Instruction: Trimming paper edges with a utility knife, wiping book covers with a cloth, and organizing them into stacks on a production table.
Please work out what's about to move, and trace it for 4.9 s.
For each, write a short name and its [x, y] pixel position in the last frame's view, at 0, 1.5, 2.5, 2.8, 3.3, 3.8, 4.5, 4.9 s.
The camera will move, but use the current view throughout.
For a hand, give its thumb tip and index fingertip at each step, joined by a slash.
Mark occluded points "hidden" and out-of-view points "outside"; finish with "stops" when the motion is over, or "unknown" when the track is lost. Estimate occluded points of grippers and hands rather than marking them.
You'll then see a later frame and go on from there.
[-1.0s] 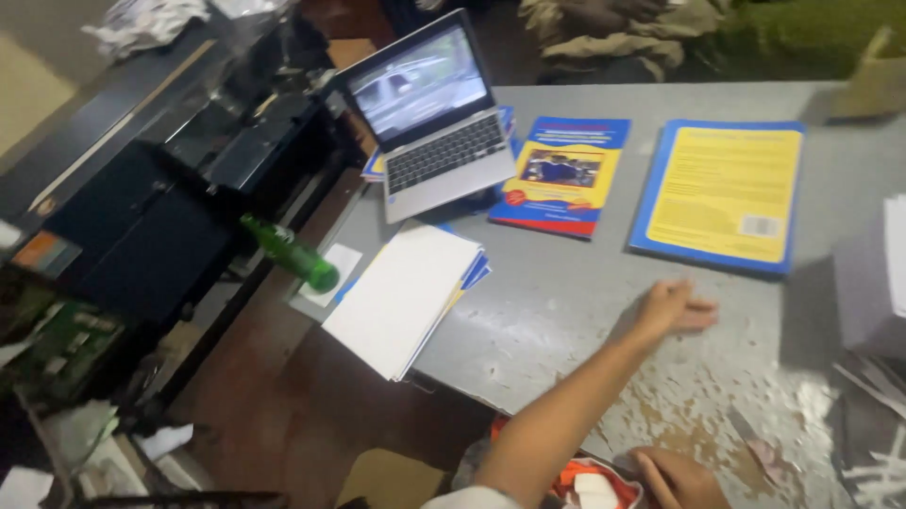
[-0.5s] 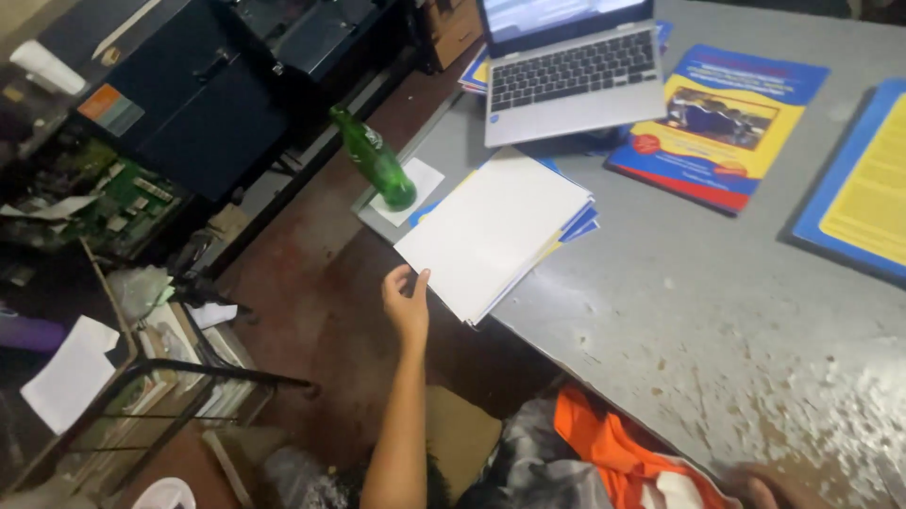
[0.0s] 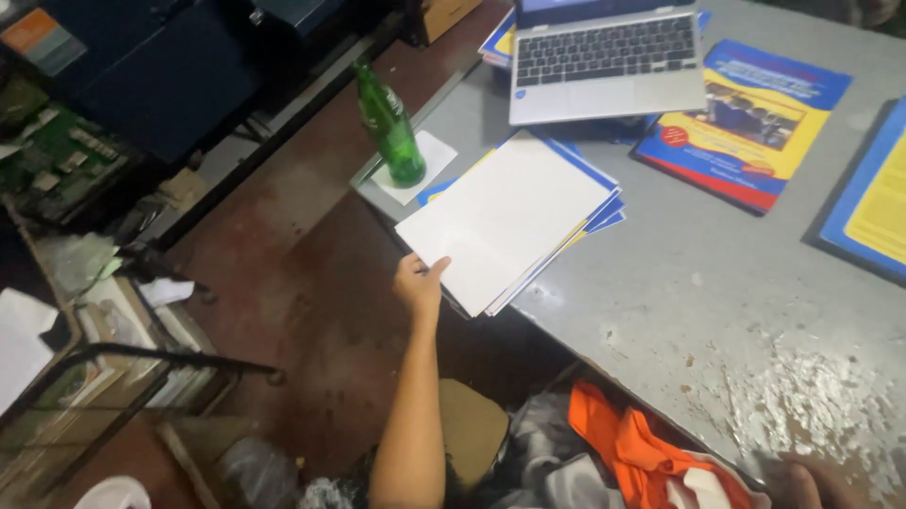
blue and yellow book cover with white reverse: [503, 222] [669, 293] [779, 371] [791, 378] [801, 360] stops
orange and white cloth: [651, 455] [651, 455] [651, 455] [651, 455] [823, 419] [699, 354] [756, 398] [690, 388]
left hand: [450, 261]/[422, 256] [547, 299]/[528, 270] [627, 348]/[605, 290] [633, 361]/[645, 327] [639, 369]/[642, 326] [637, 368]/[638, 326] [638, 371]/[643, 325] [618, 348]/[645, 325]
right hand: [796, 469]/[784, 463] outside/[904, 504] [737, 484]/[748, 461] [647, 479]/[645, 438] [901, 457]/outside [653, 340]/[668, 309] [740, 383]/[748, 361] [663, 406]/[670, 383]

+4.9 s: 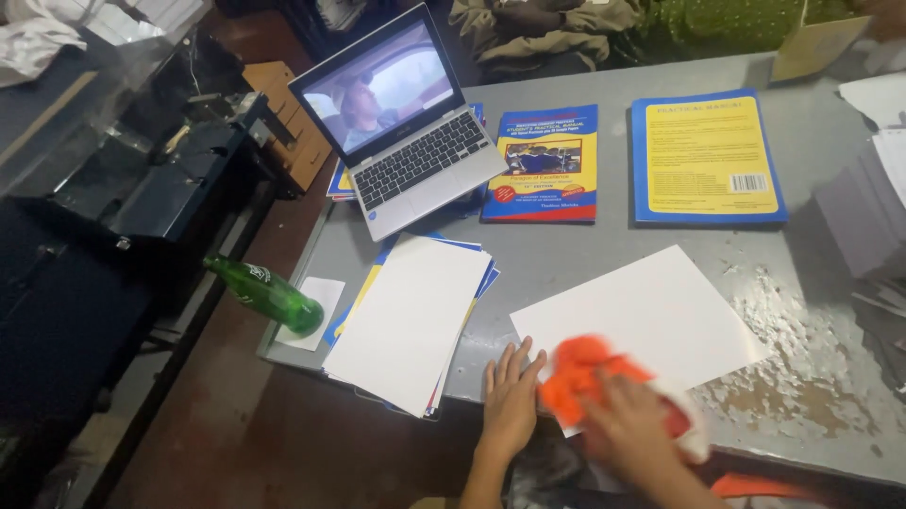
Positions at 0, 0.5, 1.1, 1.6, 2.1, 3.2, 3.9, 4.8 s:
blue and yellow book cover with white reverse: [637, 332] [637, 332] [655, 358] [603, 331] [625, 343] stops
orange and white cloth: [612, 389] [670, 508] outside outside [705, 483] [657, 330] [639, 359] [663, 445]
left hand: [533, 387]/[544, 355] [559, 438]/[537, 347] [571, 415]/[570, 410] [492, 355]/[485, 352] [525, 378]/[505, 347] [544, 391]/[537, 358] [545, 391]/[539, 360] [555, 426]/[542, 357]
right hand: [596, 417]/[589, 394] outside/[619, 508] outside outside [729, 456]/[704, 440] [637, 326]/[633, 291] [612, 351]/[604, 313] [642, 477]/[599, 456]

